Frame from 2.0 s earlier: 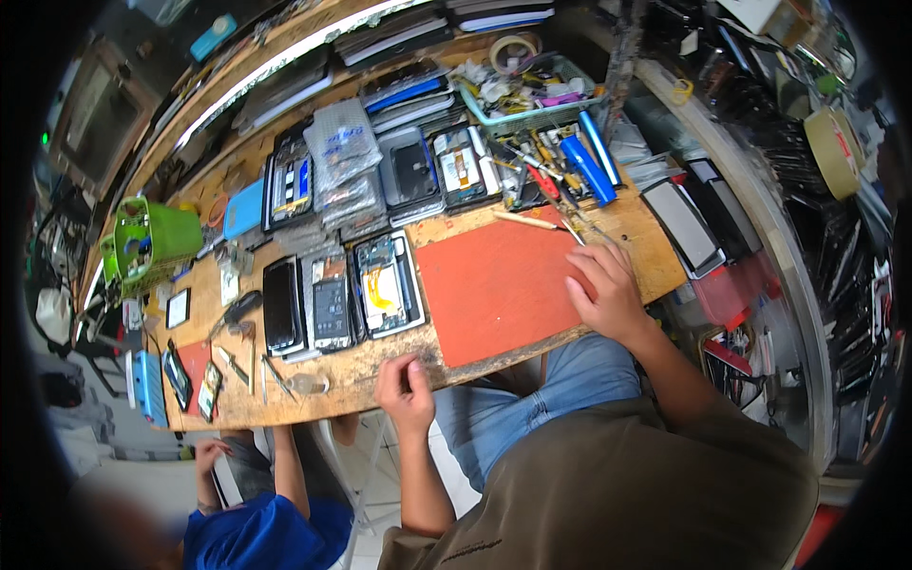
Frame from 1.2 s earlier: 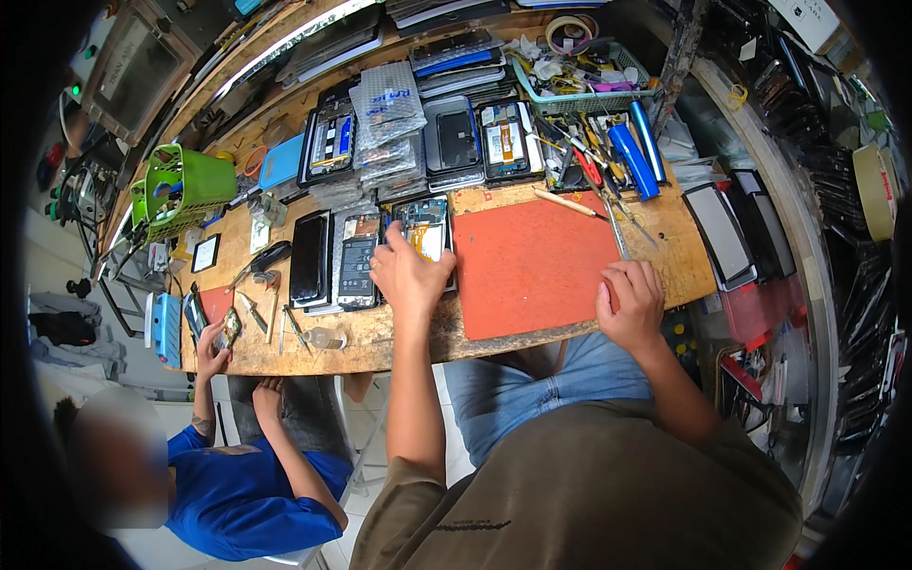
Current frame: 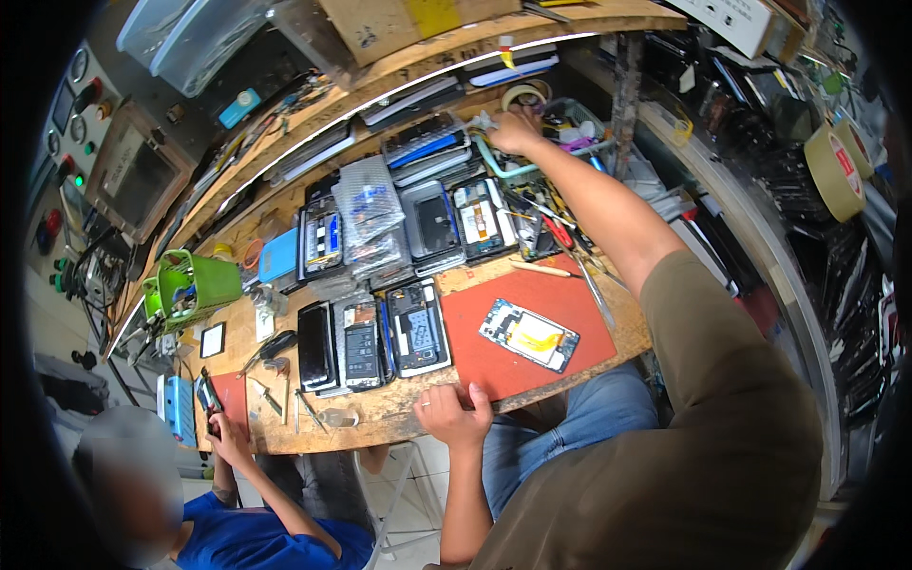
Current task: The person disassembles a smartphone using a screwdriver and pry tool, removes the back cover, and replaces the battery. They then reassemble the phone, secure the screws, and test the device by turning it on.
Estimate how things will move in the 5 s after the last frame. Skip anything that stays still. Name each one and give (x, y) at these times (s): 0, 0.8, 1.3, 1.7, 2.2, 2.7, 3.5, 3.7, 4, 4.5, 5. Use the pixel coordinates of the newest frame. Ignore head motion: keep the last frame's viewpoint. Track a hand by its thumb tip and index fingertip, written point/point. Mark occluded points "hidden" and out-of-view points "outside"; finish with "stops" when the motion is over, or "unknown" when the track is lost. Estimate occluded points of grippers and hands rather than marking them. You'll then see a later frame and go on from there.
masking tape roll with pink core: (523, 100) (515, 304) (506, 373) (512, 376) (520, 357) (527, 367) (523, 384) (523, 381) (520, 379) (524, 377) (568, 292)
strip of masking tape: hidden hidden hidden hidden hidden hidden hidden hidden hidden (502, 387) (439, 477)
left hand: (472, 384)/(463, 400) (462, 364)/(455, 355) (528, 398)/(468, 341) (538, 409)/(466, 346) (511, 395)/(503, 380) (514, 398)/(511, 396) (497, 411)/(501, 408) (514, 400)/(501, 395) (484, 389)/(482, 394) (484, 378)/(484, 384) (428, 463)/(423, 459)
right hand: (488, 134)/(497, 120) (531, 343)/(501, 307) (536, 410)/(499, 389) (540, 408)/(514, 402) (528, 403)/(518, 387) (533, 412)/(514, 395) (526, 422)/(517, 413) (529, 413)/(508, 396) (527, 404)/(517, 388) (535, 378)/(540, 387) (571, 273)/(562, 287)

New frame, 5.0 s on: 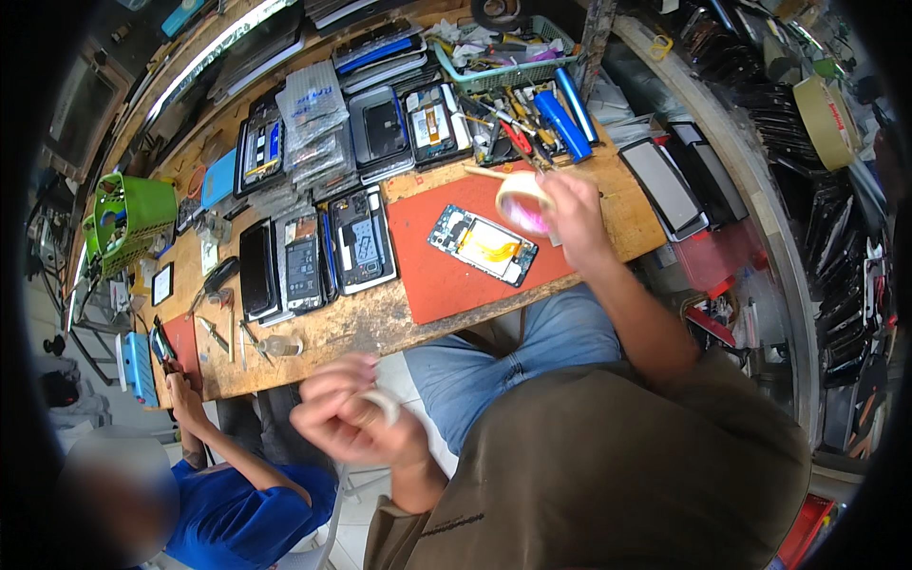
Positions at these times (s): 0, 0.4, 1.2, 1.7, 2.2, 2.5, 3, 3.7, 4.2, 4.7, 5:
masking tape roll with pink core: (526, 205) (475, 43) stops
strip of masking tape: (380, 405) (440, 299) (446, 279) (442, 241) (450, 246) (446, 235) (443, 242) stops
small white block: (542, 236) (542, 236) (542, 236) (562, 229) (523, 229) (500, 229) (464, 229) hidden hidden hidden hidden
left hand: (367, 387)/(363, 384) (423, 300)/(422, 300) (431, 286)/(354, 261) (429, 239)/(387, 216) (430, 237)/(393, 218) (422, 240)/(391, 216) (430, 266)/(411, 238) (383, 397)/(385, 395) (312, 336)/(312, 333) (312, 330)/(310, 331) (333, 343)/(324, 344)
right hand: (531, 179)/(521, 194) (442, 169)/(442, 151) (456, 280)/(441, 272) (557, 232)/(552, 212) (472, 261)/(449, 242) (465, 270)/(448, 246) (467, 238)/(449, 219) (540, 169)/(536, 161) (575, 236)/(571, 229) stops

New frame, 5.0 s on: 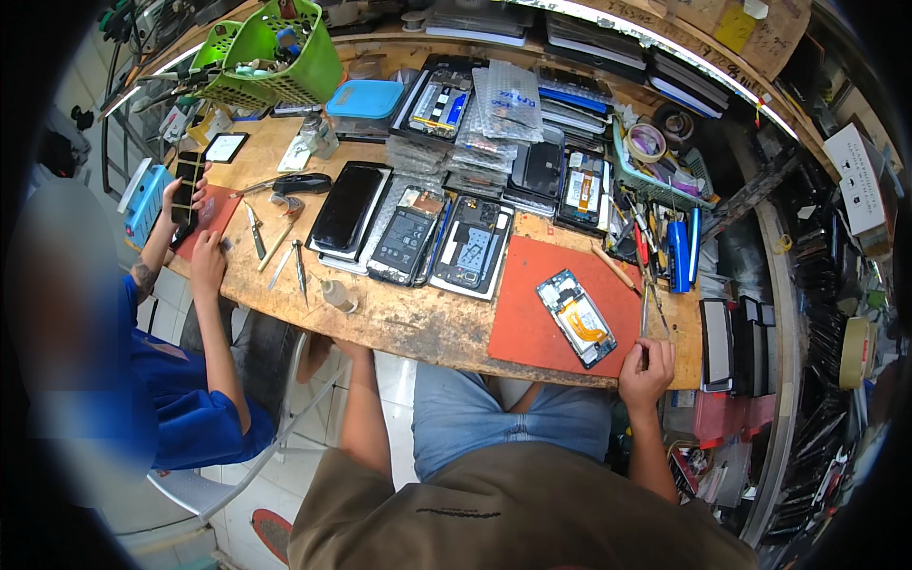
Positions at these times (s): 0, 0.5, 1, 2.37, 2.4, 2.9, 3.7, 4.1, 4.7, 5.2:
small clear bottle: (338, 295) (338, 295) (280, 241) (277, 217) stops
black phone screen with gray and white back: (349, 207) (349, 207) (349, 207) (349, 214) (348, 213) (402, 270) (548, 373) (530, 352) (528, 322) (529, 322)
left hand: (351, 309)/(341, 304) (323, 369)/(338, 368) (295, 239)/(277, 238) (350, 220)/(317, 210) (350, 216)/(319, 208) (344, 281)/(412, 268) (503, 369)/(560, 395) (503, 355)/(504, 337) (491, 323)/(492, 311) (495, 335)/(494, 320)
right hand: (640, 348)/(641, 343) (636, 346)/(639, 343) (635, 345)/(637, 342) (632, 350)/(635, 348) (632, 351)/(636, 349) (640, 350)/(643, 342) (553, 361)/(550, 358) (564, 355)/(562, 350) (658, 307)/(656, 309) (519, 338)/(521, 335)

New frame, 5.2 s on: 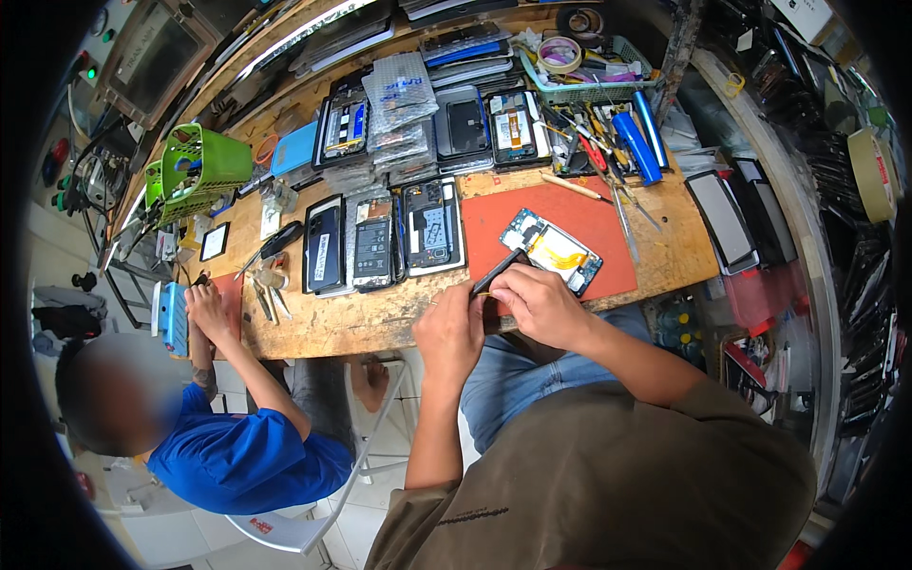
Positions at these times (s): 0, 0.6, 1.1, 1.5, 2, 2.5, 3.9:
phone chassis with yellow flex cable: (550, 252) (550, 252) (550, 252) (546, 253) (560, 204) (573, 203) (573, 203)
black phone screen with gray and white back: (494, 275) (471, 293) (519, 286) (543, 246) (557, 200) (572, 199) (572, 199)
opened phone with black battery: (373, 242) (373, 242) (373, 242) (373, 242) (373, 242) (368, 231) (348, 212)
left hand: (479, 298)/(471, 285) (447, 320)/(423, 296) (502, 316)/(502, 329) (477, 332)/(478, 331) (396, 298)/(386, 298) (392, 236)/(350, 223) (369, 230)/(321, 208)
right hand: (497, 293)/(499, 289) (514, 293)/(513, 299) (536, 278)/(524, 268) (555, 248)/(568, 216) (580, 231)/(578, 182) (535, 297)/(534, 279) (533, 299)/(531, 282)

